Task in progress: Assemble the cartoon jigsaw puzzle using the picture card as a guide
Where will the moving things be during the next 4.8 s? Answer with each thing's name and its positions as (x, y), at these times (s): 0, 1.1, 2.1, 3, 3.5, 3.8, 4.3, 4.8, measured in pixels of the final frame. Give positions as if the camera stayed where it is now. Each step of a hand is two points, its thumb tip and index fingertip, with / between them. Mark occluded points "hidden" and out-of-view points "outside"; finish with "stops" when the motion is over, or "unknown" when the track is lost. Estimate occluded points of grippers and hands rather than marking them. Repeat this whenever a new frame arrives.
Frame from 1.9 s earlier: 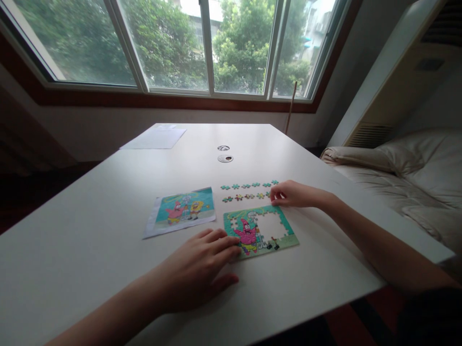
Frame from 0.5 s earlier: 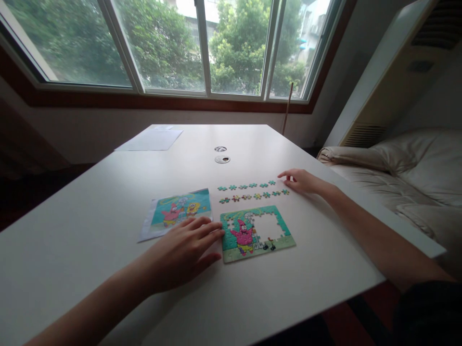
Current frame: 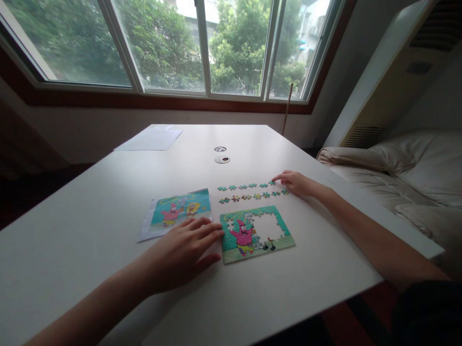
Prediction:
cartoon jigsaw puzzle board: (257, 233) (257, 233) (257, 233) (250, 235) (246, 238) (247, 238) stops
teal jigsaw piece: (253, 185) (253, 186) (229, 221) hidden hidden hidden hidden hidden
left hand: (218, 254)/(227, 238) (218, 255)/(227, 238) (220, 255)/(227, 239) (222, 260)/(234, 241) (224, 271)/(233, 255) (230, 278)/(247, 258) (234, 290)/(252, 263) (230, 285)/(250, 258)
right hand: (283, 183)/(273, 183) (258, 188)/(256, 186) (229, 223)/(223, 221) (286, 237)/(270, 209) (279, 245)/(264, 214) (280, 246)/(264, 213) (284, 247)/(268, 215) (290, 198)/(287, 193)

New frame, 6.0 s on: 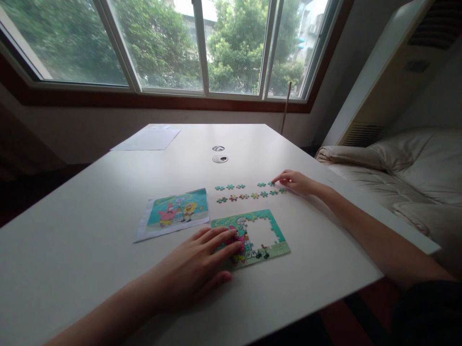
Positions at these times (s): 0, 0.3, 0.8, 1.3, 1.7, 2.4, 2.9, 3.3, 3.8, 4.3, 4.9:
teal jigsaw piece: (240, 185) (240, 185) (240, 185) (241, 186) (251, 216) (252, 224) (251, 220) (252, 217) (251, 211) (252, 206) (250, 217)
right hand: (280, 182)/(273, 183) (277, 181)/(270, 180) (245, 189)/(243, 184) (245, 188)/(245, 186) (255, 213)/(250, 211) (256, 222)/(252, 219) (255, 218)/(250, 216) (254, 215)/(250, 214) (252, 212)/(255, 209) (254, 210)/(248, 201) (252, 216)/(253, 217)

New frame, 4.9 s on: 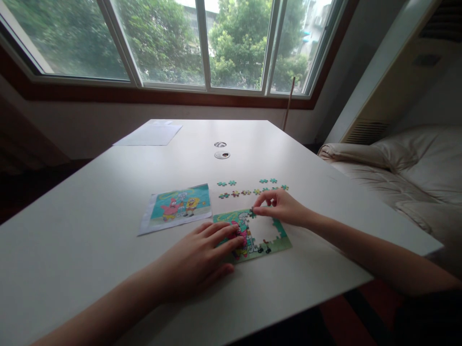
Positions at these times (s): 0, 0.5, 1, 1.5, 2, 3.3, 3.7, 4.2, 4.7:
right hand: (253, 211)/(254, 212) (251, 217)/(254, 217) (250, 220)/(251, 218) (250, 221)/(250, 221) (271, 216)/(265, 208) (291, 185)/(287, 185) (287, 189)/(281, 189) (290, 190)/(285, 185) (288, 190)/(285, 186)

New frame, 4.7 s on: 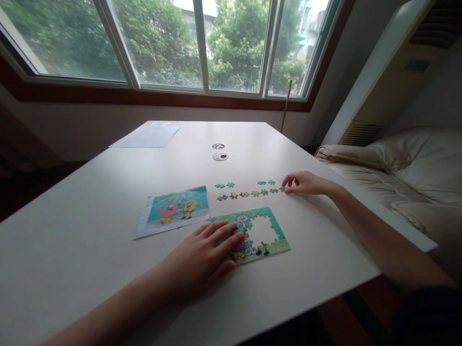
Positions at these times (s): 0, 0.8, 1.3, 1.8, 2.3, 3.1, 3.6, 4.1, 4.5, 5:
teal and yellow jigsaw piece: (283, 189) (265, 206) (252, 230) stops
right hand: (286, 191)/(283, 188) (270, 207)/(269, 204) (253, 229)/(253, 228) (254, 227)/(253, 226) (262, 228)/(261, 226) (258, 229)/(258, 229) (261, 230)/(258, 230) (261, 229)/(258, 229) (263, 218)/(262, 219) (278, 192)/(275, 189)

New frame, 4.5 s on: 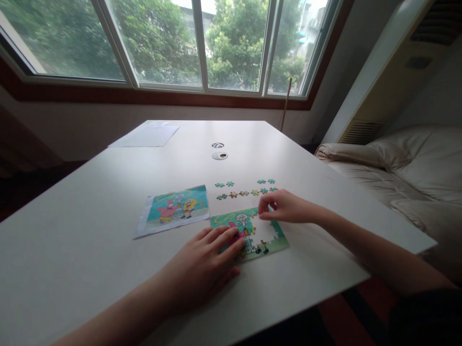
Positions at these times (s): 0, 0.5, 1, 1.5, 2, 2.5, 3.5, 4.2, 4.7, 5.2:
green and yellow jigsaw piece: (273, 189) (273, 189) (274, 192) (257, 227) (250, 233) (249, 236) (256, 242) (259, 237) stops
left hand: (234, 265)/(248, 243) (233, 267)/(247, 243) (233, 267)/(248, 244) (233, 267)/(248, 248) (233, 268)/(247, 247) (233, 267)/(248, 247) (236, 256)/(246, 235) (245, 275)/(258, 241) stops
right hand: (263, 217)/(262, 218) (278, 191)/(275, 188) (277, 194)/(277, 192) (261, 225)/(255, 224) (253, 236)/(247, 232) (252, 239)/(249, 230) (258, 250)/(259, 238) (259, 243)/(261, 230) (261, 242)/(264, 232) (263, 240)/(259, 232)

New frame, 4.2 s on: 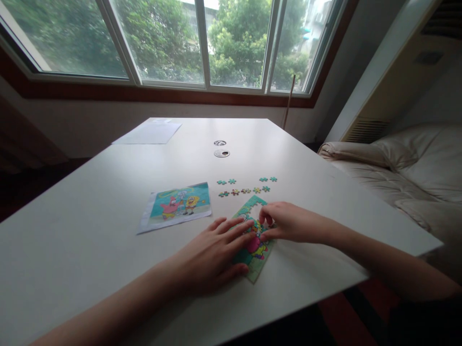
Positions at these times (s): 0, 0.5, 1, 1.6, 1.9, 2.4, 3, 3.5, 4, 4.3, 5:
cartoon jigsaw puzzle board: (252, 235) (252, 236) (252, 237) (251, 236) (243, 232) (239, 228) (243, 228) stops
green and yellow jigsaw piece: (261, 234) (262, 232) (262, 233) (269, 235) (258, 235) (252, 226) (263, 230) stops
left hand: (247, 270)/(260, 238) (248, 271)/(259, 240) (248, 271)/(259, 239) (245, 268)/(261, 247) (238, 263)/(248, 246) (243, 268)/(255, 243) (237, 273)/(252, 247) (234, 273)/(251, 247) (230, 250)/(240, 232) (230, 252)/(241, 233) (230, 256)/(242, 235)
right hand: (261, 239)/(263, 227) (263, 239)/(266, 229) (265, 237)/(260, 229) (272, 236)/(271, 232) (265, 237)/(264, 234) (257, 226)/(259, 225) (265, 227)/(266, 228) (264, 229)/(266, 225) (275, 216)/(266, 203) (275, 221)/(265, 204) (258, 197)/(255, 196)

